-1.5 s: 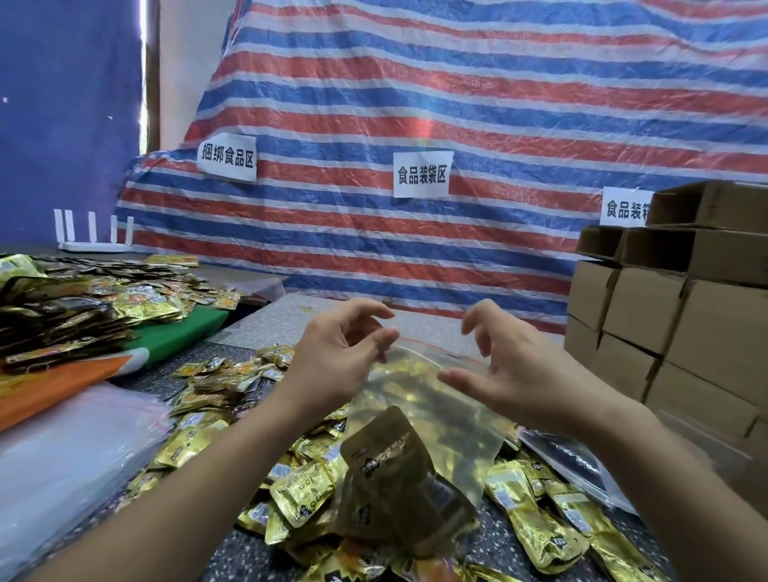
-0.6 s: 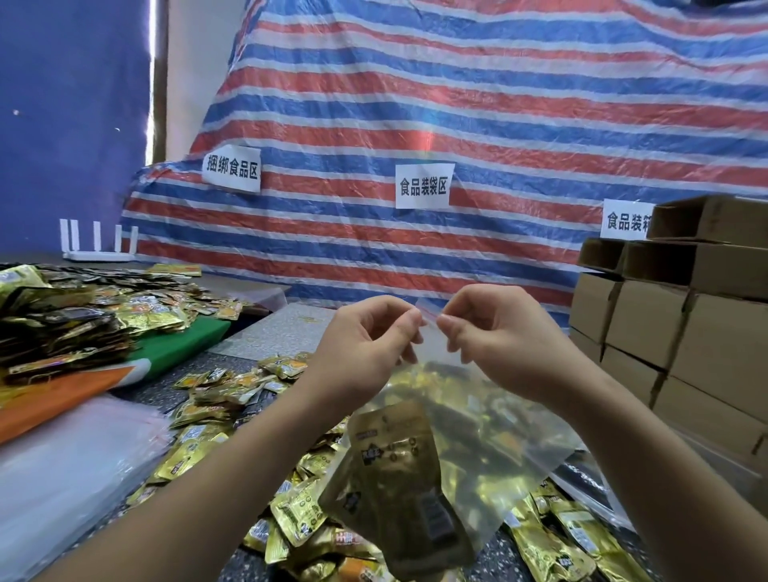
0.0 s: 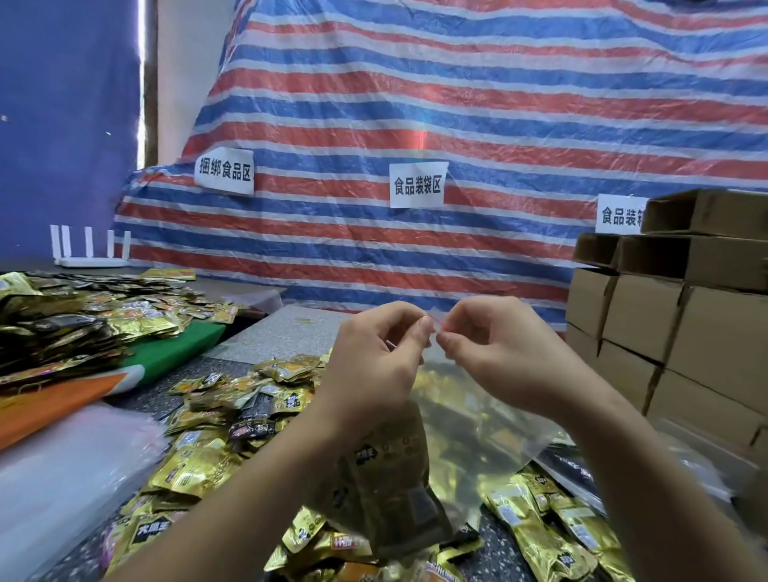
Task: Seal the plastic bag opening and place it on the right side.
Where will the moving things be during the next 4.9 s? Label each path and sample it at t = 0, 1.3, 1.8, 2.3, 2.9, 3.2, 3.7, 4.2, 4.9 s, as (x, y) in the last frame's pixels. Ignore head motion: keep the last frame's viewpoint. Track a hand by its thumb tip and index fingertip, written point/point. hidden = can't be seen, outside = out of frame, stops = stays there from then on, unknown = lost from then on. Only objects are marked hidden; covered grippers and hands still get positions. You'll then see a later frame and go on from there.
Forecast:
clear zip bag with golden packets: (426, 438) (435, 416) (431, 421) (410, 420) (397, 399) (386, 389) (386, 382) (395, 391) (440, 423)
left hand: (427, 319)/(440, 333) (439, 322)/(446, 334) (444, 319)/(445, 344) (409, 306)/(414, 331) (377, 284)/(389, 304) (354, 279)/(368, 298) (343, 272)/(359, 291) (360, 278)/(377, 296) (442, 322)/(450, 339)
right hand: (430, 331)/(434, 342) (439, 331)/(440, 346) (440, 326)/(440, 340) (434, 331)/(439, 348) (442, 333)/(445, 349) (453, 331)/(455, 344) (462, 331)/(464, 345) (447, 335)/(444, 345) (439, 330)/(439, 341)

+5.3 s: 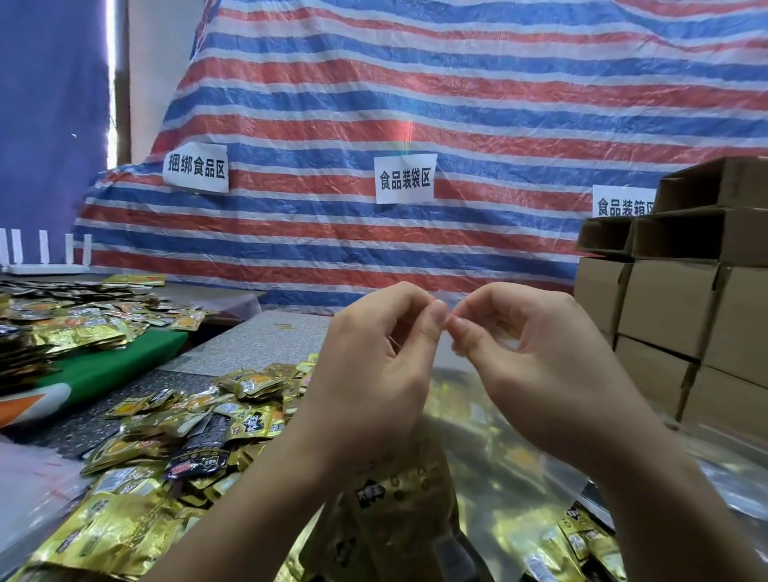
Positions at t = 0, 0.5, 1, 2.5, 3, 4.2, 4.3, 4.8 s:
clear zip bag with golden packets: (444, 462) (439, 449) (441, 451) (369, 408) (387, 422) (431, 445) (427, 444) (425, 465)
left hand: (443, 305)/(450, 332) (434, 295)/(442, 329) (449, 305)/(455, 328) (323, 254)/(331, 256) (365, 279)/(384, 287) (380, 292)/(388, 292) (378, 292)/(391, 292) (417, 308)/(425, 306)
right hand: (440, 321)/(441, 336) (446, 322)/(448, 340) (454, 320)/(461, 340) (467, 333)/(474, 351) (446, 345)/(436, 321) (484, 323)/(484, 346) (482, 327)/(482, 353) (403, 425)/(415, 378)

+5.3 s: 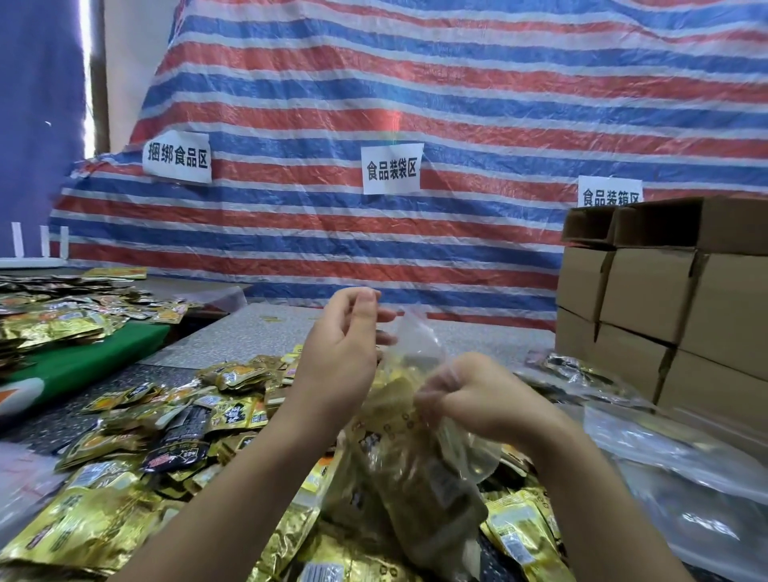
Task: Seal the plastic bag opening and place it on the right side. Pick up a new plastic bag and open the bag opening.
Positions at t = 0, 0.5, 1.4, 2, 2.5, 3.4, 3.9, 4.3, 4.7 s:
clear zip bag with golden packets: (414, 450) (547, 366) (591, 422) (568, 415) (512, 420) stops
clear zip bag: (22, 486) (22, 486) (22, 486) (22, 486) (22, 486) (22, 486) (22, 486) outside outside
left hand: (365, 287)/(386, 298) (358, 290)/(387, 304) (385, 307)/(405, 318) (389, 307)/(414, 323) (380, 295)/(396, 322) (146, 396)/(130, 412) (46, 476)/(11, 463) (31, 446)/(36, 459) (93, 407)/(109, 398)
right hand: (417, 400)/(422, 423) (572, 327)/(559, 331) (624, 361)/(644, 349) (551, 403)/(564, 401) (469, 297)/(448, 333) (393, 302)/(382, 342) (375, 325)/(339, 397) (362, 337)/(335, 404) (358, 341)/(341, 403)

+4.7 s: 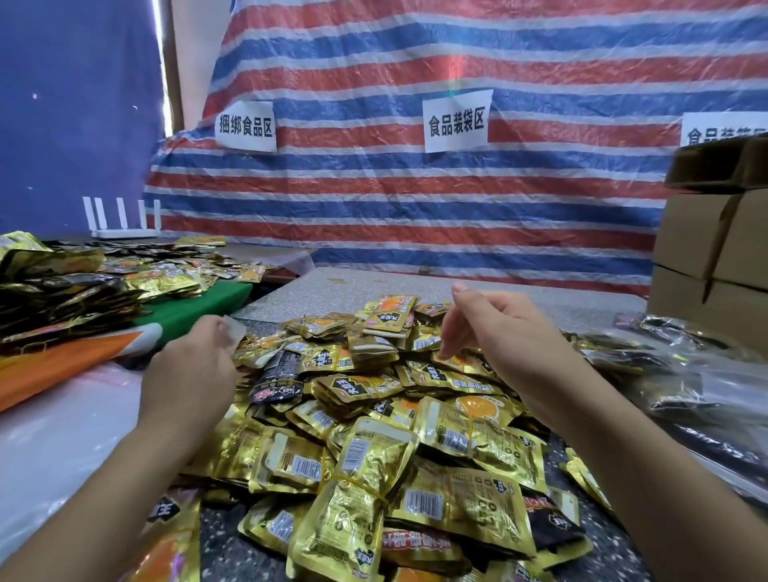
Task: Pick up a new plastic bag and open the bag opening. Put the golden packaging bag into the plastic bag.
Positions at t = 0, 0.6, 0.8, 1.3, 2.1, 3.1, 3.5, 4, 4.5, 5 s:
clear zip bag: (102, 426) (485, 298) (503, 364) (540, 316) (522, 303) (500, 294) (501, 292) (527, 296) (534, 279) (515, 302)
left hand: (209, 342)/(221, 335) (458, 251)/(465, 252) (503, 283)/(518, 269) (491, 283)/(486, 299) (483, 302)/(475, 315) (461, 288)/(461, 314) (427, 270)/(433, 299) (539, 297)/(533, 240) (492, 274)/(482, 281) (448, 214)/(448, 252)
right hand: (454, 281)/(438, 342) (530, 236)/(487, 295) (535, 239)/(487, 282) (491, 281)/(476, 293) (482, 296)/(475, 309) (510, 289)/(503, 310) (552, 282)/(556, 311) (543, 275)/(528, 305) (559, 251)/(534, 294) (615, 230)/(583, 254)

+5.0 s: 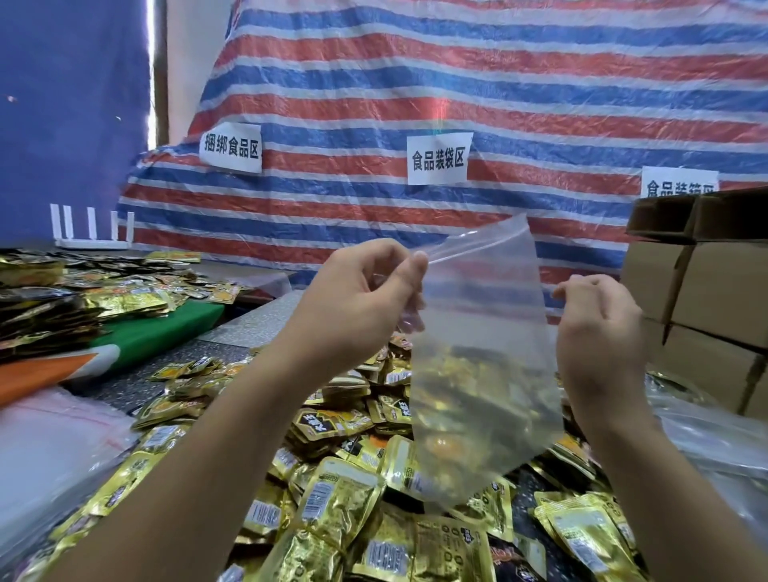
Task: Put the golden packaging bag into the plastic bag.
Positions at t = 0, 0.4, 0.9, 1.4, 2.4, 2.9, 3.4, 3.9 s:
clear zip bag: (480, 360) (446, 392) (422, 423) (460, 438) (468, 450) (460, 456) (453, 455) (453, 459)
golden snack packet bundle with barcode: (448, 484) (448, 484) (448, 484) (454, 486) (572, 269) (542, 282) (522, 354) (507, 411)
left hand: (422, 258)/(421, 293) (411, 246)/(388, 297) (443, 275)/(398, 316) (458, 290)/(414, 340) (460, 292)/(425, 361) (463, 290)/(426, 366) (439, 270)/(427, 334) (453, 280)/(415, 335)
right hand: (580, 280)/(551, 300) (508, 329)/(476, 363) (428, 490)/(432, 475) (425, 495)/(448, 473) (591, 242)/(565, 240) (551, 273)/(526, 257) (515, 350)/(488, 330) (474, 397)/(474, 398)

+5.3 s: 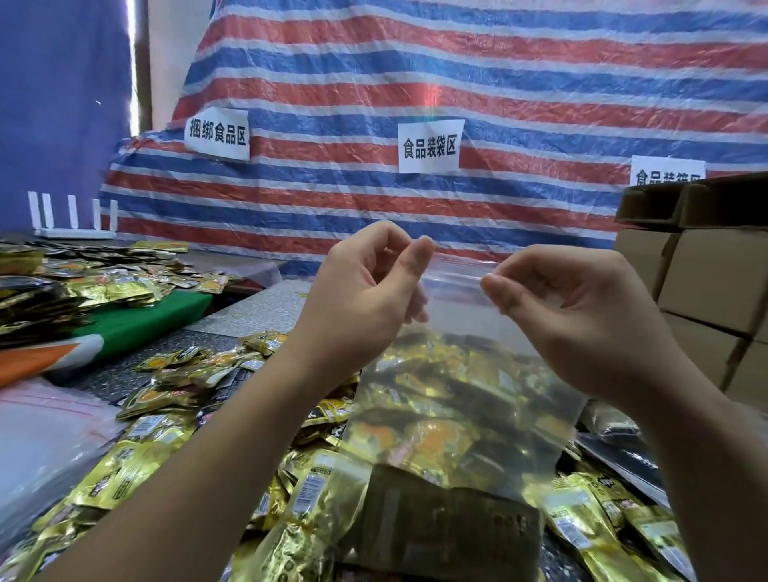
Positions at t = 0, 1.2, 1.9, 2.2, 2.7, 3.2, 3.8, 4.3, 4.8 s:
clear zip bag: (456, 414) (471, 425) (471, 432) (471, 435) (472, 438) (467, 436) (469, 434) (476, 430) (467, 440)
golden snack packet bundle with barcode: (444, 528) (452, 547) (450, 549) (450, 550) (451, 549) (448, 550) (453, 550) stops
golden snack packet bundle with orange picture: (432, 448) (432, 448) (425, 457) (426, 456) (423, 461) (425, 464) (423, 464) (440, 436) (535, 307)
left hand: (429, 241)/(419, 271) (449, 269)/(430, 290) (449, 277)/(433, 297) (451, 279)/(436, 299) (453, 280)/(437, 300) (455, 280)/(438, 299) (452, 282)/(436, 301) (442, 273)/(429, 296) (440, 285)/(425, 305)
right hand: (484, 280)/(480, 297) (442, 390)/(444, 403) (418, 496)/(412, 453) (415, 447)/(417, 427) (423, 465)/(401, 434) (434, 471)/(417, 447) (440, 498)/(423, 463) (456, 448)/(438, 427) (536, 277)/(527, 292)

